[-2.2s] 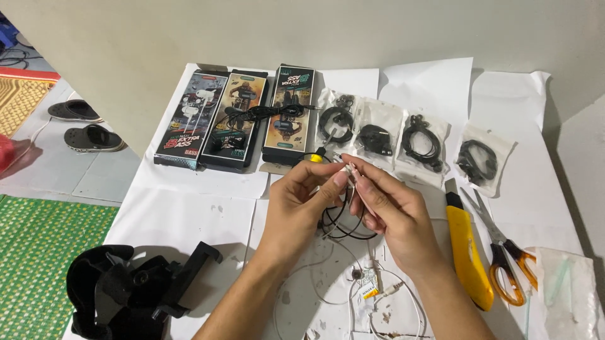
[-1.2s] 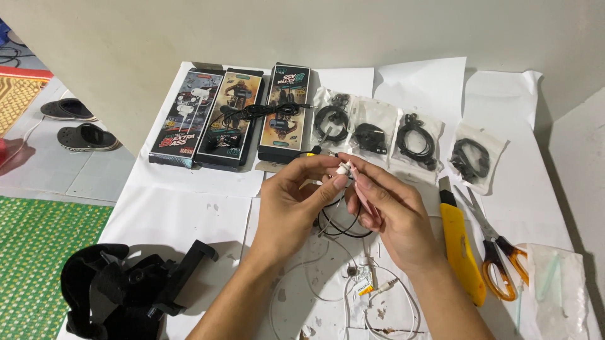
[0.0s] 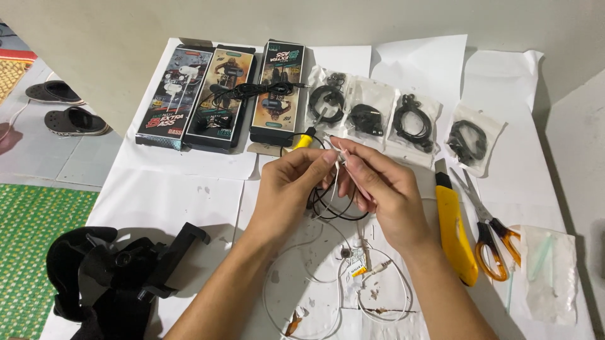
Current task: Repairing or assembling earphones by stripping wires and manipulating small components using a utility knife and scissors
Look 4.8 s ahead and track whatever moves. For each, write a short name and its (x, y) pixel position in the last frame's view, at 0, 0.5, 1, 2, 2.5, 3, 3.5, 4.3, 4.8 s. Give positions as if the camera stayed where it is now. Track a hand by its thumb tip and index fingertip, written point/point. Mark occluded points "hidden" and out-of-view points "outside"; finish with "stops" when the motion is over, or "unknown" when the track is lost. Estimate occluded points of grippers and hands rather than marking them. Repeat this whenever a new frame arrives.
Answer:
white wired earphones: (337, 157) (337, 155) (324, 145) (326, 143) (327, 142) (324, 143) (324, 140) (345, 158) (347, 163)
pink tweezers: (359, 183) (354, 177) (348, 175) (344, 171) (343, 169) (351, 159) (340, 161) hidden hidden
left hand: (333, 156)/(339, 159) (335, 153)/(338, 162) (315, 140)/(325, 154) (319, 144)/(324, 142) (322, 147)/(324, 137) (323, 150)/(323, 136) (310, 143)/(314, 137) (349, 170)/(353, 151) (341, 169)/(348, 154)
right hand: (353, 159)/(338, 138) (350, 161)/(335, 140) (348, 162)/(332, 143) (346, 165)/(335, 143) (344, 164)/(332, 140) (344, 161)/(341, 137) (342, 165)/(339, 146) (346, 162)/(350, 147) (357, 167)/(347, 155)

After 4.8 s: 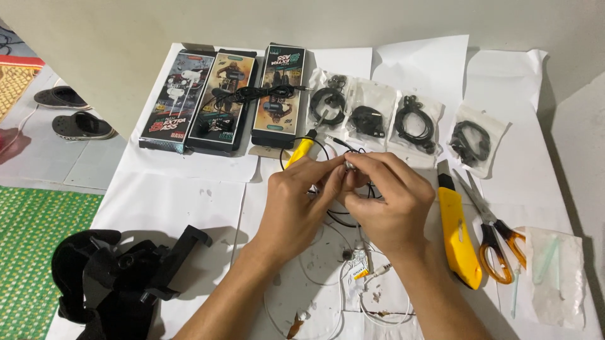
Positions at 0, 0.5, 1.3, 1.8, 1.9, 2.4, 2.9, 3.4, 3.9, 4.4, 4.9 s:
white wired earphones: (348, 165) (336, 166) (338, 159) (342, 164) (342, 164) (337, 157) (338, 165) (324, 157) (321, 151) stops
orange-handled scissors: (490, 222) (490, 222) (490, 222) (490, 222) (490, 222) (490, 222) (490, 222) (490, 222) (490, 230) (497, 230) (434, 217)
plastic bag of black earphones: (474, 143) (474, 143) (474, 143) (474, 143) (474, 143) (474, 143) (474, 143) (474, 143) (474, 143) (473, 143) (439, 167)
left hand: (342, 171)/(348, 156) (333, 157)/(331, 161) (324, 151)/(335, 135) (331, 162)/(348, 128) (332, 164)/(353, 130) (336, 163)/(339, 140) (334, 159)/(339, 151) (325, 158)/(326, 150) (323, 160)/(323, 142) (322, 158)/(325, 142) (319, 152)/(324, 143)
right hand: (358, 169)/(347, 157) (333, 177)/(338, 158) (342, 172)/(346, 152) (339, 171)/(348, 154) (338, 172)/(348, 155) (343, 169)/(346, 152) (340, 171)/(338, 159) (457, 167)/(463, 153) (479, 235)/(486, 213) (486, 231)/(490, 208) (450, 213)/(417, 193)

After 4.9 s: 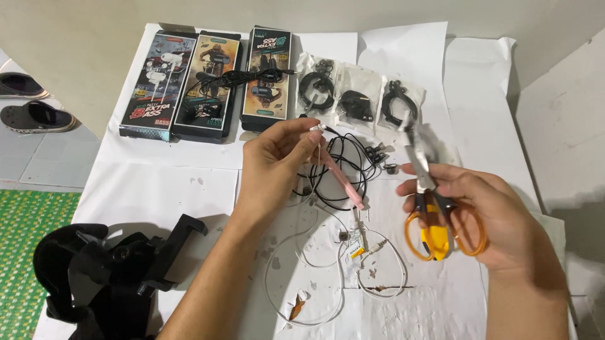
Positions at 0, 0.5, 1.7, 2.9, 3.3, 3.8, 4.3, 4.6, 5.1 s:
white wired earphones: (317, 129) (319, 131) (312, 128) (327, 143) (328, 150) (326, 151) (326, 149) (326, 148) (331, 145)
orange-handled scissors: (429, 193) (462, 215) (338, 144) (337, 151) (335, 156) (332, 156) (337, 156) (340, 156) (346, 155)
plastic bag of black earphones: (430, 146) (453, 155) stops
left hand: (316, 135)/(320, 126) (319, 135)/(322, 129) (306, 131)/(317, 128) (325, 151)/(329, 145) (321, 159)/(326, 174) (320, 158)/(309, 184) (321, 152)/(314, 183) (320, 153)/(310, 180) (322, 149)/(338, 144)
right hand: (439, 190)/(407, 173) (467, 212)/(428, 197) (355, 171)/(341, 123) (346, 164)/(337, 131) (350, 171)/(333, 142) (343, 170)/(332, 148) (340, 165)/(329, 148) (341, 167)/(330, 148) (345, 164)/(342, 142)

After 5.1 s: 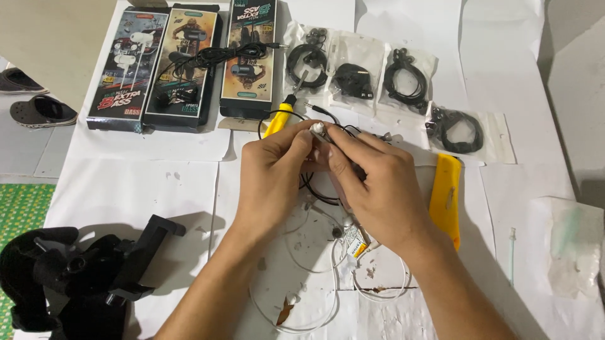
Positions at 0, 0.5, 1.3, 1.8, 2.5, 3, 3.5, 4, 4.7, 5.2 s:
white wired earphones: (319, 128) (322, 125) (319, 128) (303, 117) (328, 144) (305, 212) (305, 212) (308, 212) (306, 211) (302, 214)
orange-handled scissors: (327, 142) (331, 138) (375, 172) (415, 154) (404, 176) stops
yellow utility knife: (444, 199) (444, 199) (444, 199) (449, 198) (456, 196) (402, 268) (369, 282) (405, 315) (380, 275) (323, 254)
left hand: (307, 133)/(327, 127) (312, 133)/(321, 123) (309, 125)/(324, 151) (302, 123)/(308, 106) (327, 153)/(330, 136) (309, 214)/(307, 196) (306, 216)/(303, 209) (308, 219)/(304, 212) (305, 217)/(305, 211) (296, 217)/(303, 216)
right hand: (332, 151)/(330, 124) (331, 143)/(328, 132) (341, 148)/(322, 140) (402, 137)/(410, 107) (444, 191)/(456, 179) (387, 261)/(385, 226) (354, 277)/(333, 220) (392, 276)/(374, 217) (377, 258)/(365, 209) (336, 249)/(320, 215)

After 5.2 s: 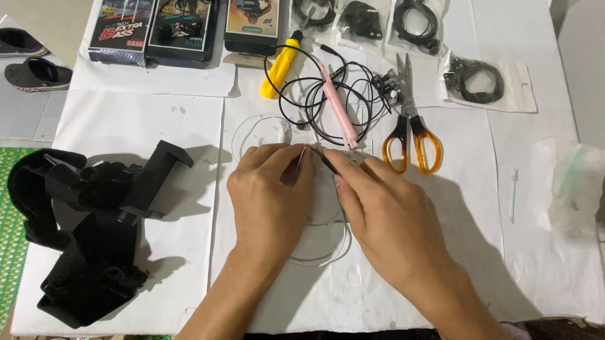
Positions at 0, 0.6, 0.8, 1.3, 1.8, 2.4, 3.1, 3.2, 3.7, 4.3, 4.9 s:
yellow utility knife: (331, 167) (343, 180) (334, 172) (338, 177) (341, 182) (332, 171) (328, 168) (326, 167) (328, 164) (332, 165) (386, 210)
left hand: (302, 152)/(309, 151) (298, 154)/(304, 163) (295, 155)/(296, 172) (298, 143)/(298, 142) (298, 139)/(299, 144) (301, 145)/(303, 147) (297, 145)/(301, 148) (298, 144)/(300, 155) (300, 144)/(303, 150) (300, 145)/(305, 151) (303, 147)/(305, 159)
right hand: (341, 181)/(326, 150) (354, 199)/(324, 153) (341, 182)/(324, 147) (346, 185)/(325, 157) (348, 200)/(330, 176) (338, 179)/(327, 151) (339, 178)/(328, 149) (338, 178)/(329, 150) (349, 181)/(340, 161) (339, 177)/(339, 170) (333, 166)/(340, 177)

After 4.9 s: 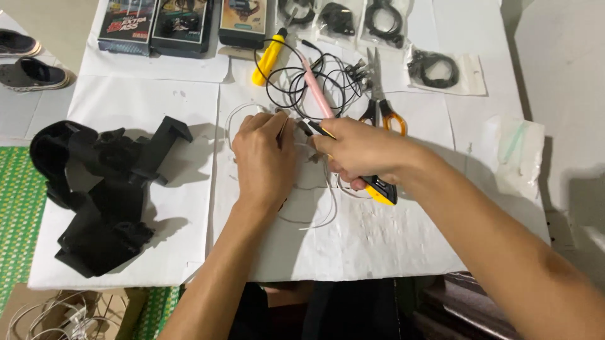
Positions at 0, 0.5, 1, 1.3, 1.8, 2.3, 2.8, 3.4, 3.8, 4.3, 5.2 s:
white wired earphones: (291, 119) (291, 117) (289, 120) (291, 124) (290, 124) (289, 121) (306, 102) (309, 88) (311, 93) (298, 89) (290, 102)
yellow utility knife: (354, 168) (354, 167) (351, 168) (356, 158) (354, 157) (319, 132) (351, 102) (371, 87) (370, 87) (368, 92) (373, 98)
small white earbud cap: hidden hidden hidden hidden hidden hidden hidden (328, 94) (329, 99) (329, 105) (333, 114)
left hand: (287, 124)/(288, 135) (286, 122)/(288, 134) (282, 124)/(284, 137) (283, 123)/(286, 135) (283, 125)/(285, 139) (281, 122)/(286, 124) (301, 99)/(306, 99) (295, 85)/(308, 84) (296, 88)/(312, 86) (288, 86)/(295, 87) (287, 102)/(288, 97)
right hand: (313, 140)/(319, 150) (311, 139)/(315, 146) (314, 142)/(320, 146) (327, 145)/(325, 138) (333, 140)/(322, 140) (319, 139)/(328, 145) (318, 111)/(320, 101) (335, 100)/(324, 87) (336, 103)/(325, 95) (336, 107)/(322, 102) (341, 117)/(330, 112)

